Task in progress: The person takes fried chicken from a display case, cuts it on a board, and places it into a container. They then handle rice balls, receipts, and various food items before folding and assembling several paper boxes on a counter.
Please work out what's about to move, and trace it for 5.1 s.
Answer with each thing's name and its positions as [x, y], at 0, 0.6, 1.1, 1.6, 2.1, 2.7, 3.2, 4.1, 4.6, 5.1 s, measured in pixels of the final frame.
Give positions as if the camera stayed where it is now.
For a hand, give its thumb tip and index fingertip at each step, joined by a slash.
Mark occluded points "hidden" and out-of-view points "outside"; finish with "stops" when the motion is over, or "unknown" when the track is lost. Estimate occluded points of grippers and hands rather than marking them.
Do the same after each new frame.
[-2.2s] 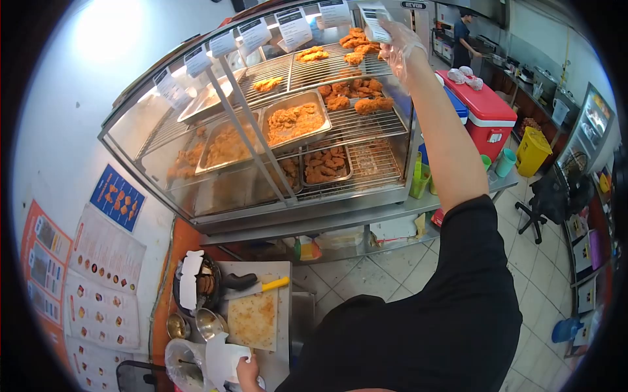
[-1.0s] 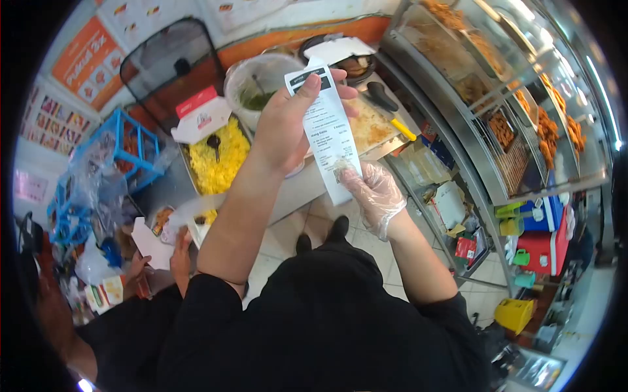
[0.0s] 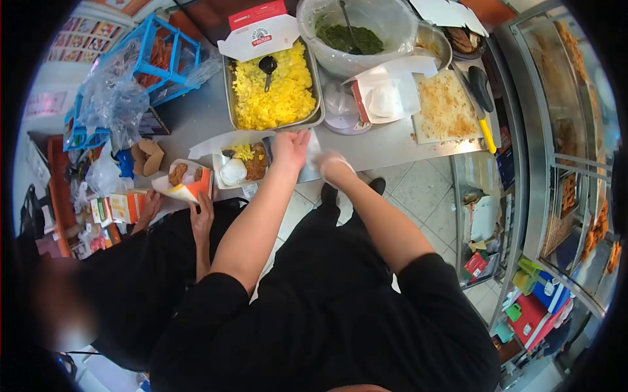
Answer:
orange and white foldable paper box: hidden hidden hidden hidden hidden [466, 19] outside [489, 321] [515, 263] [505, 89]
left hand: [296, 132]/[297, 126] [402, 197]/[398, 193] [499, 181]/[495, 178] [460, 80]/[459, 82] [433, 28]/[440, 14] [442, 21]/[445, 15] outside [496, 305]/[500, 286] [525, 222]/[529, 209] [478, 55]/[472, 46]
right hand: [321, 166]/[321, 164] [400, 149]/[395, 147] [495, 163]/[488, 152] [516, 187]/[512, 183] [510, 204]/[507, 201] [508, 210]/[505, 206] [501, 218]/[498, 214] [483, 323]/[484, 321] [517, 304]/[515, 286] [555, 169]/[542, 161]

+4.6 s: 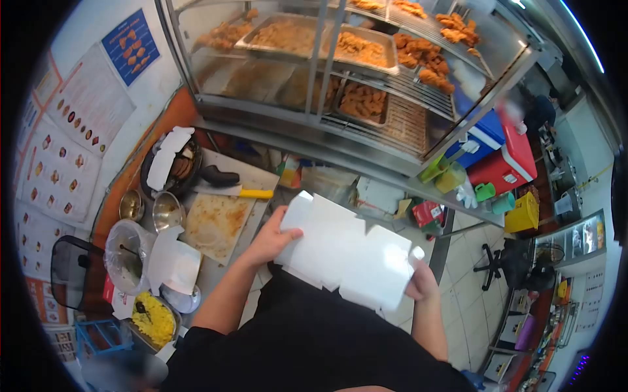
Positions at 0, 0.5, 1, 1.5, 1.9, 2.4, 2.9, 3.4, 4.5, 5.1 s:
orange and white foldable paper box: [345, 252] [180, 198] [150, 249] [234, 207] [315, 214] [455, 281] [498, 291] [529, 243] [532, 250] [513, 296]
flat white paper box blank: hidden [282, 201] [161, 161] stops
left hand: [301, 227]/[299, 209] [149, 217]/[149, 209] [135, 270]/[124, 259] [208, 208]/[206, 200] [307, 194]/[313, 185] [459, 266]/[459, 262] [499, 297]/[501, 294] [535, 256]/[536, 254] [528, 244]/[527, 244] [510, 294]/[509, 291]
right hand: [411, 256]/[392, 246] [262, 165]/[262, 169] [164, 151]/[173, 145] [211, 189]/[211, 176] [333, 205]/[332, 203] [467, 273]/[465, 272] [499, 305]/[499, 302] [531, 264]/[530, 262] [536, 243]/[538, 236] [519, 289]/[517, 281]

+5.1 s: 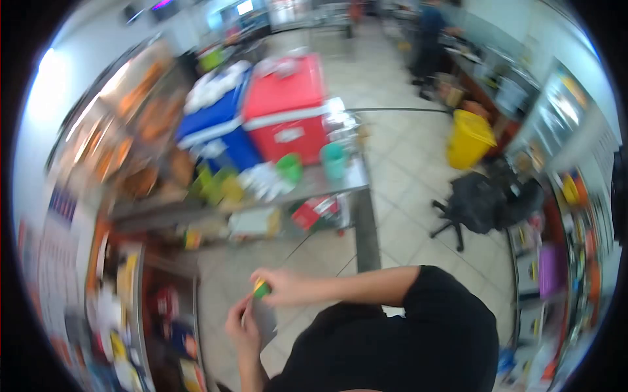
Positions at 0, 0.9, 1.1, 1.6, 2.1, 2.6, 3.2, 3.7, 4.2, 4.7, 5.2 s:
orange and white foldable paper box: [263, 309] [168, 384] [150, 366] [120, 306] [113, 262] [122, 280] [135, 298] [110, 269] [112, 254] [122, 283] [139, 281]
left hand: [251, 305]/[248, 300] [161, 391]/[161, 388] [143, 373]/[143, 371] [115, 323]/[116, 325] [121, 283]/[104, 271] [123, 296]/[116, 289] [128, 304]/[127, 300] [105, 277]/[107, 275] [104, 264]/[107, 262] [122, 287]/[124, 291] [141, 283]/[143, 287]
right hand: [265, 296]/[257, 284] [163, 384]/[160, 383] [146, 368]/[145, 366] [116, 309]/[117, 309] [117, 263]/[117, 264] [127, 290]/[127, 288] [136, 291]/[142, 295] [109, 277]/[111, 276] [106, 261]/[107, 260] [119, 267]/[119, 261] [142, 266]/[144, 266]

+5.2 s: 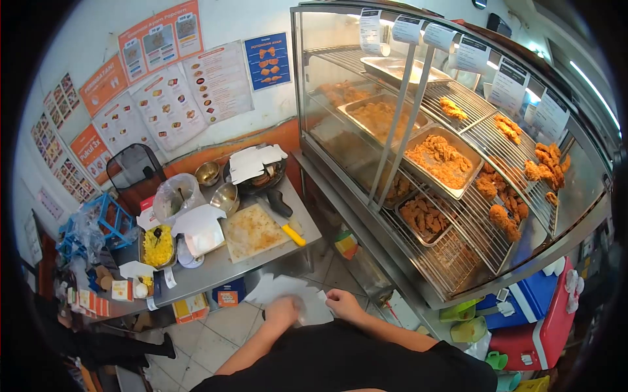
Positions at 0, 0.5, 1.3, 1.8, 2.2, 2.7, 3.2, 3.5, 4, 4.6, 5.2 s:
orange and white foldable paper box: [297, 299] [301, 292] [275, 287] [195, 265] [166, 263] [152, 267] [167, 251] [194, 247] [263, 289] outside outside
left hand: [298, 305]/[292, 304] [318, 285]/[317, 285] [273, 276]/[273, 278] [212, 261]/[213, 256] [177, 262]/[178, 257] [133, 277]/[123, 271] [160, 235]/[161, 234] [192, 216]/[195, 218] [280, 260]/[279, 257] [432, 372]/[432, 373] outside
right hand: [326, 299]/[325, 294] [326, 299]/[324, 292] [289, 278]/[289, 275] [217, 257]/[219, 256] [177, 264]/[179, 254] [167, 264]/[169, 265] [171, 233]/[176, 225] [211, 229]/[205, 218] [292, 281]/[294, 276] [441, 389]/[439, 387] outside

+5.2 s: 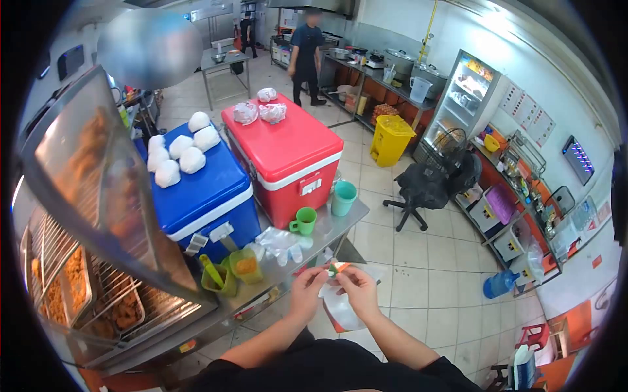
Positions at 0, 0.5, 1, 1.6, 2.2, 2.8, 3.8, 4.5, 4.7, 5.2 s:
orange and white foldable paper box: [345, 297] [375, 248] [421, 204] [431, 186] [443, 147] [411, 130] [469, 215] [474, 334] [456, 371] outside
left hand: [325, 273]/[327, 270] [368, 224]/[369, 222] [407, 194]/[406, 192] [418, 177]/[416, 177] [436, 141]/[436, 140] [414, 126]/[412, 124] [467, 221]/[470, 222] [478, 338]/[479, 342] [464, 367]/[458, 378] outside
right hand: [339, 274]/[337, 270] [377, 226]/[375, 222] [412, 194]/[410, 194] [423, 177]/[421, 176] [439, 146]/[438, 145] [409, 128]/[409, 129] [465, 213]/[464, 214] [476, 337]/[472, 340] [458, 365]/[458, 368] outside

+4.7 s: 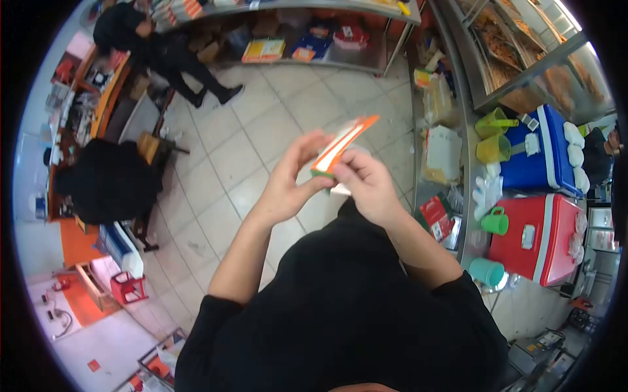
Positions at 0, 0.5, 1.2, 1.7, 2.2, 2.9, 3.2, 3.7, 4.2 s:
orange and white foldable paper box: [341, 152] [333, 63] outside outside outside outside outside outside outside
left hand: [325, 164]/[322, 144] [305, 49]/[308, 49] outside outside outside outside outside outside outside
right hand: [341, 163]/[332, 161] [349, 39]/[344, 41] outside outside outside outside outside outside outside

